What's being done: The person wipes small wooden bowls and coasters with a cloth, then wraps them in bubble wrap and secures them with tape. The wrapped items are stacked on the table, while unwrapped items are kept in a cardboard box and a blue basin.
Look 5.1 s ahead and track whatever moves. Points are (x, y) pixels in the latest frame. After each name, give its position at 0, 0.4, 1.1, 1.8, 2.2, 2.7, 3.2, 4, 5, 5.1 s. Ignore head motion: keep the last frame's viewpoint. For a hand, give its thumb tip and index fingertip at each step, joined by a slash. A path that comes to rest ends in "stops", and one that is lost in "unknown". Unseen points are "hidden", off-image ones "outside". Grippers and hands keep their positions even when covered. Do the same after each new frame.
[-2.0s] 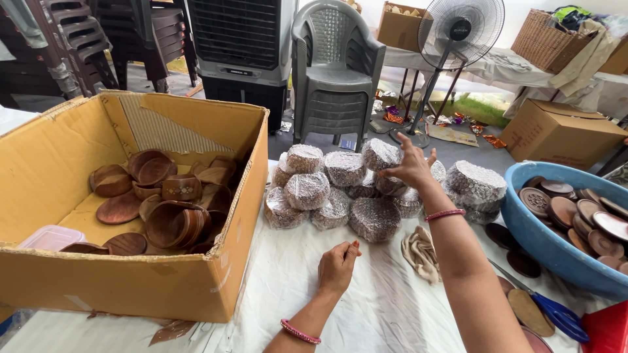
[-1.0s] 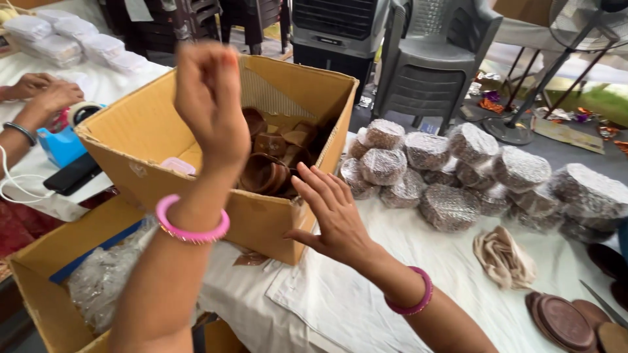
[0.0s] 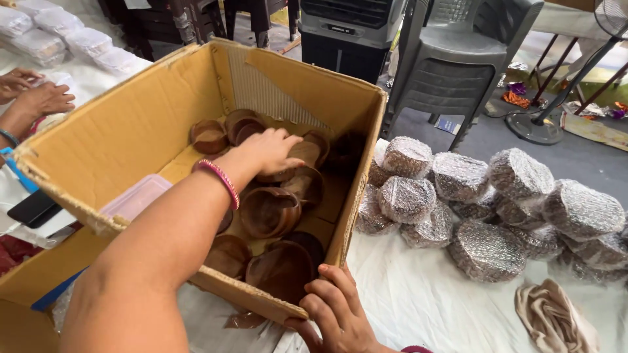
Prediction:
large open cardboard box: (211, 181) (209, 181) (205, 186) (314, 192) stops
small wooden bowl: hidden hidden hidden (465, 287) (496, 325) (487, 335) (490, 320) outside outside outside
beige wiping cloth: (554, 316) (554, 316) (554, 316) (554, 316) (534, 310) (498, 306) (513, 302) (554, 340) stops
left hand: (300, 170)/(298, 141) (313, 187)/(318, 165) (294, 216)/(295, 212) (471, 326)/(480, 254) (504, 315)/(490, 302) (470, 305)/(510, 317) (451, 300)/(494, 303) outside outside outside
right hand: (291, 321)/(306, 301) (289, 321)/(306, 297) (284, 333)/(294, 304) (410, 338)/(420, 312) (560, 342)/(562, 330) outside/(501, 351) outside/(528, 336) outside outside outside

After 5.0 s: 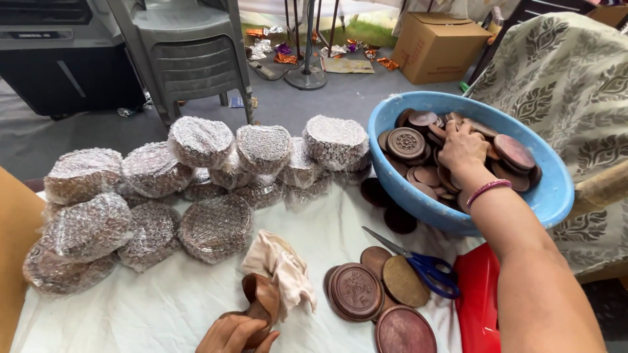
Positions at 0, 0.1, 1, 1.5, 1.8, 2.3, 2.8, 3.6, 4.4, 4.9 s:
small wooden bowl: (258, 302) (258, 301) (255, 301) (253, 303) (257, 298) (260, 292) stops
bunch of reddish wooden coasters: hidden hidden (415, 286) (433, 320) stops
bunch of dark wooden coasters: hidden hidden hidden hidden hidden hidden hidden hidden (489, 149) (432, 204)
right hand: (444, 149)/(451, 128) (445, 147)/(448, 133) (415, 289)/(385, 258) (440, 166)/(432, 155) (493, 135)/(499, 123) (480, 153)/(472, 148) (489, 152)/(499, 133) (490, 142)/(492, 126) (485, 164)/(496, 147) (450, 224)/(450, 183)

